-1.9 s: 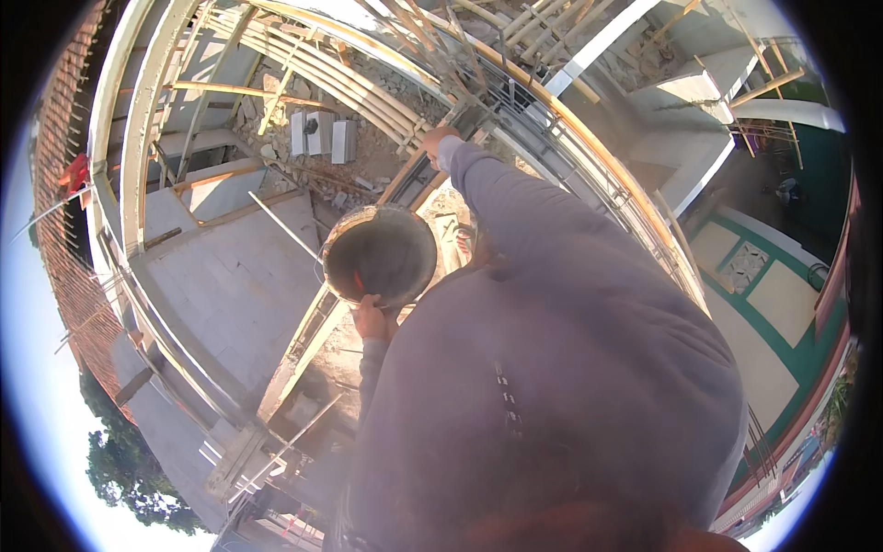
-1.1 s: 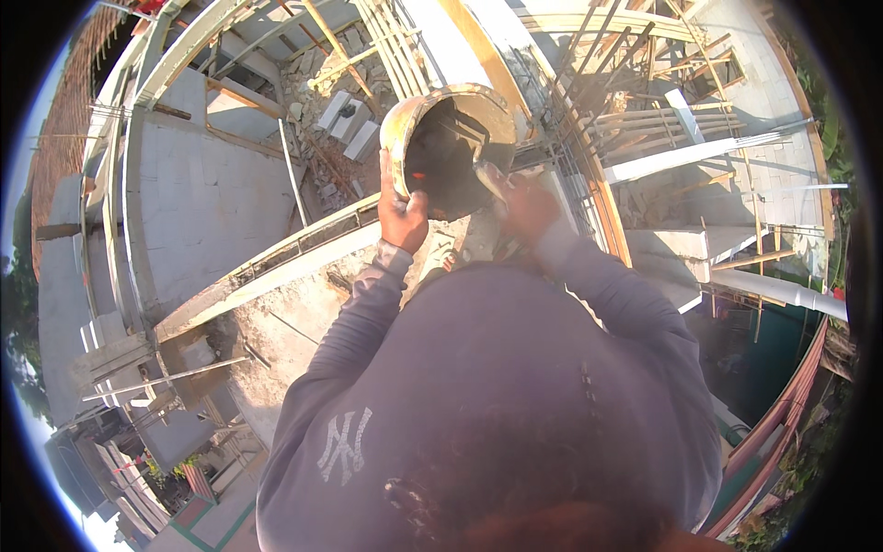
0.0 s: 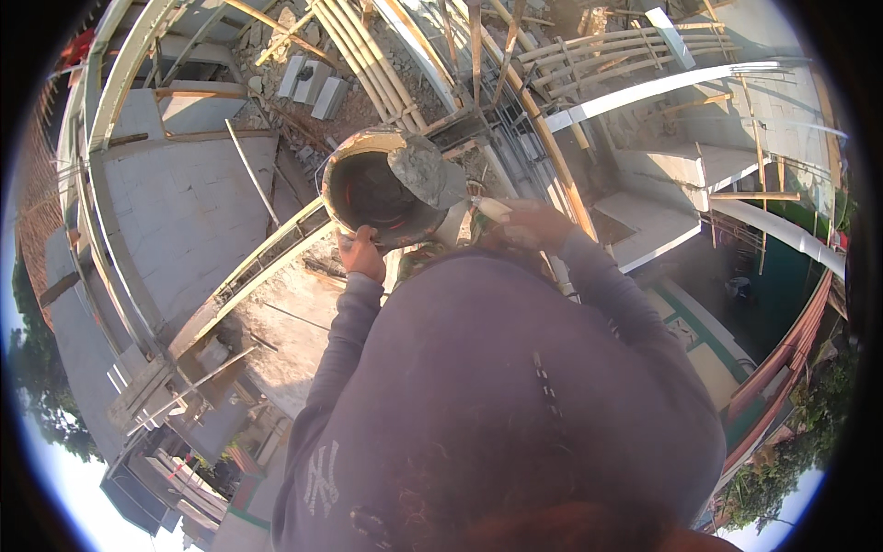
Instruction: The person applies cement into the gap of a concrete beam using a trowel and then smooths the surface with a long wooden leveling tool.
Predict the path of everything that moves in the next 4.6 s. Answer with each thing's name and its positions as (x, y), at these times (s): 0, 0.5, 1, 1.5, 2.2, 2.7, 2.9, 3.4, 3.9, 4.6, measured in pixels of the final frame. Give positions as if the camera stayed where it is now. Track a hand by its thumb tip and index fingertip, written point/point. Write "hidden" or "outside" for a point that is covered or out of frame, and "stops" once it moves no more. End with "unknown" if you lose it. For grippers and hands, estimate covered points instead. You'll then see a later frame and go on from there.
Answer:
worn orange bucket with a little mortar: (384, 188) (376, 202) (370, 221) (357, 229) (318, 190) (273, 204) (289, 214) (369, 185) (359, 217) (347, 204)
steel trowel with pale handle: (439, 184) (529, 174) (516, 157) (512, 167) (365, 189) (339, 167) (355, 188) (388, 210) (514, 163) (521, 154)
left hand: (374, 236)/(361, 224) (361, 240)/(360, 239) (358, 259)/(357, 258) (345, 270)/(343, 269) (317, 241)/(282, 216) (277, 254)/(238, 221) (289, 268)/(252, 225) (347, 234)/(340, 220) (348, 254)/(347, 252) (349, 249)/(340, 246)
right hand: (505, 220)/(491, 204) (569, 222)/(560, 209) (518, 200)/(530, 177) (512, 194)/(528, 183) (426, 247)/(421, 215) (378, 188)/(369, 156) (395, 192)/(393, 193) (449, 244)/(438, 225) (513, 192)/(529, 168) (529, 183)/(537, 157)

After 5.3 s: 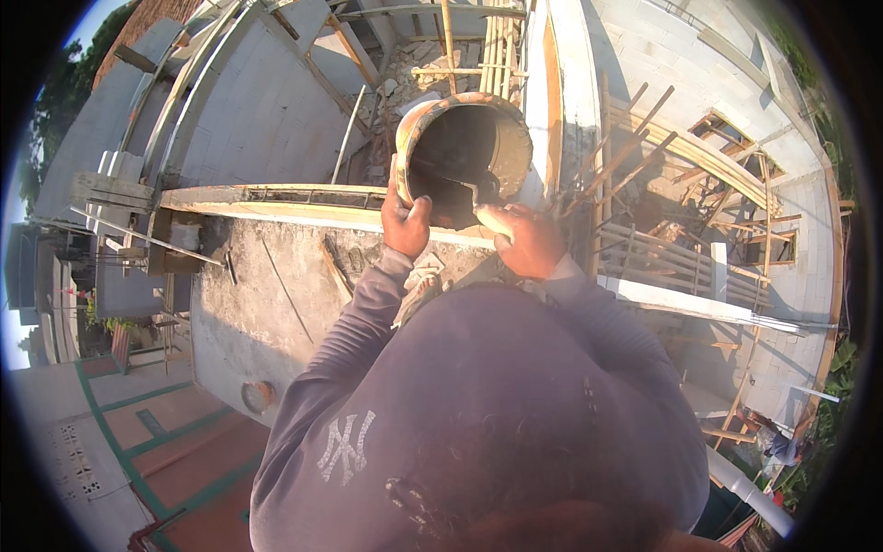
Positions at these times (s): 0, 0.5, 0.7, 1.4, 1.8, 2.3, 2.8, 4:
worn orange bucket with a little mortar: (462, 159) (474, 160) (485, 161) (440, 208) (334, 316) (329, 338) (327, 233) (359, 170)
steel trowel with pale handle: (462, 190) (513, 169) (512, 185) (503, 230) (579, 260) (567, 256) (453, 209) (393, 155)
left hand: (426, 201)/(406, 165) (440, 210)/(428, 160) (447, 211)/(449, 156) (411, 237)/(409, 235) (331, 329)/(331, 339) (340, 366)/(335, 363) (316, 263)/(304, 254) (335, 217)/(324, 201)
right hand: (503, 236)/(489, 202) (529, 217)/(529, 183) (528, 214)/(524, 192) (546, 276)/(533, 265) (563, 310)/(581, 291) (554, 278)/(572, 274) (482, 254)/(488, 236) (431, 203)/(413, 167)

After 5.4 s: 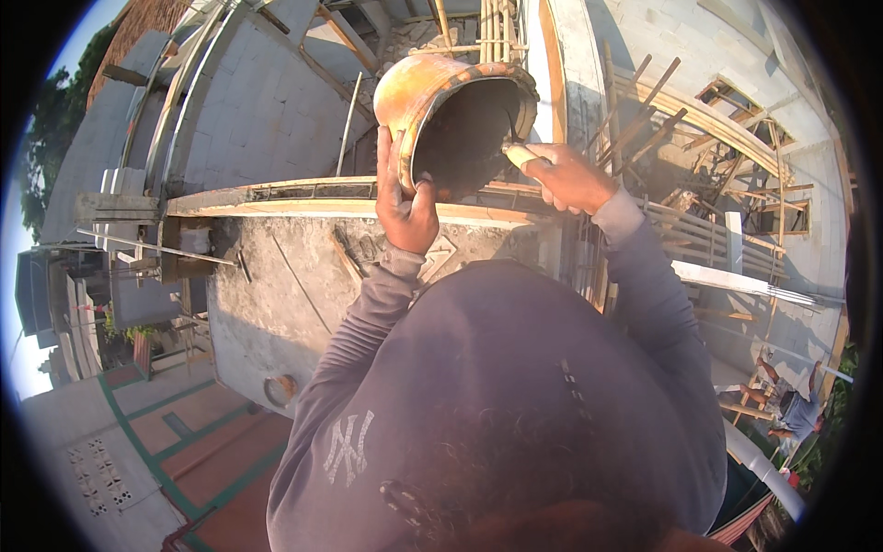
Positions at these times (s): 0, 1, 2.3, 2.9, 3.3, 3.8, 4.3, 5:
worn orange bucket with a little mortar: (455, 128) (352, 274) (369, 387) (278, 331) (257, 331) (259, 316) (273, 306) (273, 306)
steel trowel with pale handle: (508, 141) (568, 222) hidden hidden (279, 245) (292, 266) (316, 273) (315, 283)
left hand: (419, 180)/(402, 132) (355, 299)/(351, 300) (368, 401)/(374, 401) (269, 347)/(275, 358) (248, 344)/(256, 353) (253, 328)/(258, 327) (262, 324)/(271, 327) (280, 401)/(284, 407)
right hand: (529, 167)/(522, 158) (573, 285)/(584, 267) (501, 230)/(513, 224) (381, 240)/(386, 229) (282, 261)/(290, 255) (293, 290)/(301, 288) (320, 294)/(326, 288) (319, 300)/(326, 297)

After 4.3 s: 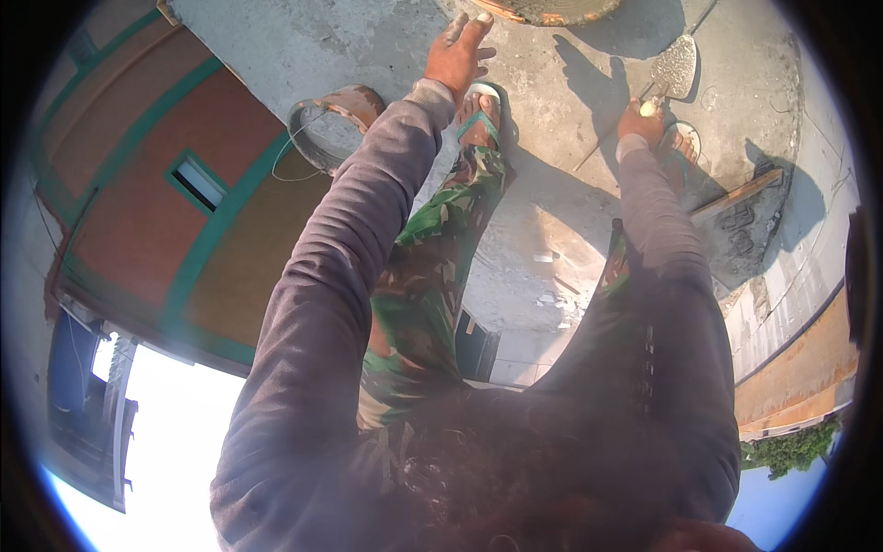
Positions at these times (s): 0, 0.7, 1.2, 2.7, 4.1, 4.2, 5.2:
worn orange bucket full of mortar: (335, 127) (336, 138) (341, 145) (374, 166) (769, 471) (761, 477) (732, 479)
steel trowel with pale handle: (671, 75) (650, 77) (654, 58) (672, 61) hidden hidden (604, 490)
thin steel rebar rod: (640, 97) (640, 97) (640, 97) (641, 120) (613, 448) (607, 453) (643, 509)
left hand: (485, 23)/(471, 19) (333, 178)/(331, 188) (324, 187)/(329, 199) (336, 202)/(340, 212) (779, 495)/(780, 481) (776, 502)/(777, 491) (741, 486)/(742, 480)
right hand: (632, 99)/(649, 108) (620, 103)/(628, 112) (617, 84)/(626, 94) (628, 69)/(636, 78) (543, 382)/(530, 374) (547, 384)/(534, 376) (619, 491)/(613, 484)

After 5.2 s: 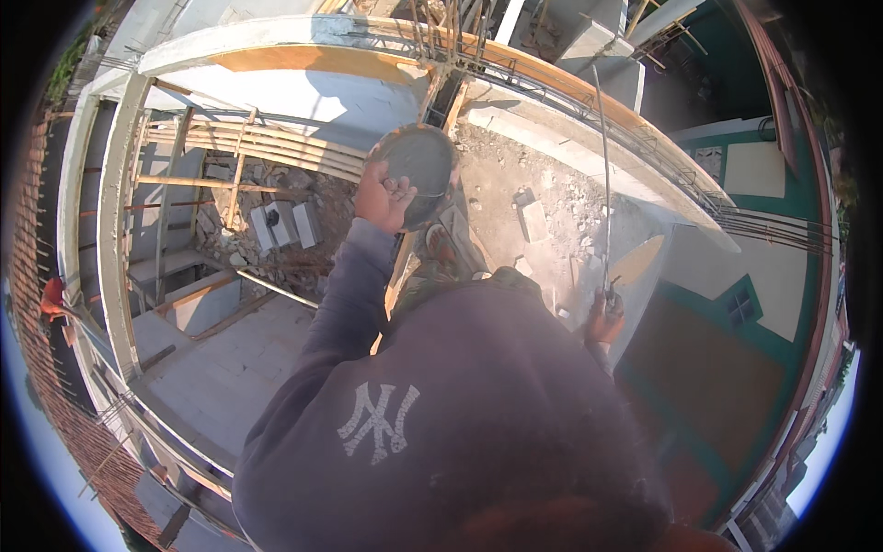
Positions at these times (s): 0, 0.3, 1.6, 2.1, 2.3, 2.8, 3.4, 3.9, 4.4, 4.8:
steel trowel with pale handle: (631, 266) (631, 193) (467, 33) (569, 68) (565, 59) (555, 45) (547, 41) (551, 45) (544, 39) (544, 41)
thin steel rebar rod: (607, 179) (555, 96) (387, 40) outside outside outside outside outside outside outside
left hand: (383, 163)/(388, 173) (380, 190)/(384, 193) unknown
right hand: (600, 291)/(601, 298) (599, 228)/(603, 231) (509, 48)/(501, 41) (586, 89)/(592, 95) (580, 78)/(585, 82) (569, 62)/(576, 66) (563, 60)/(572, 63) (567, 63)/(573, 66) (559, 57)/(569, 61) (561, 58)/(570, 61)

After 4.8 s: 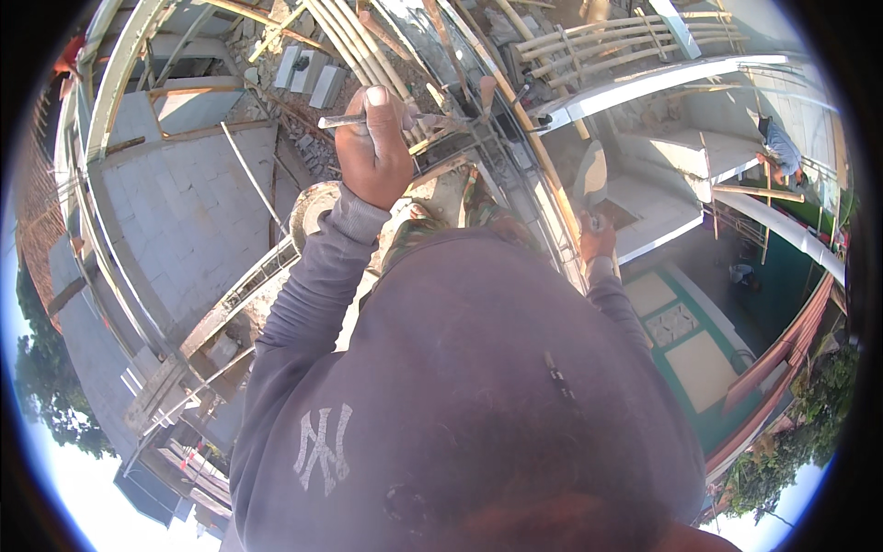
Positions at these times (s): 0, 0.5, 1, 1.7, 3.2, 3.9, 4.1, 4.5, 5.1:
steel trowel with pale handle: (590, 179) (587, 186) (454, 199) (355, 228) (435, 168) (354, 217) (352, 219) (383, 217) (435, 167)
thin steel rebar rod: (403, 120) (270, 149) (192, 335) (216, 381) (247, 324) (311, 341) (320, 314) (331, 269) (310, 270)
left hand: (378, 94)/(394, 129) (105, 189)/(170, 197) (125, 530)/(135, 525) (175, 450)/(193, 445) (181, 376)/(202, 376) (273, 344)/(291, 344) (288, 310)/(297, 307) (292, 276)/(300, 273) (290, 262)/(296, 260)
right hand: (582, 212)/(591, 219) (580, 222)/(590, 225) (488, 241)/(500, 218) (366, 238)/(379, 228) (462, 196)/(464, 200) (370, 228)/(380, 214) (378, 232)/(391, 219) (421, 237)/(432, 236) (462, 191)/(465, 199)

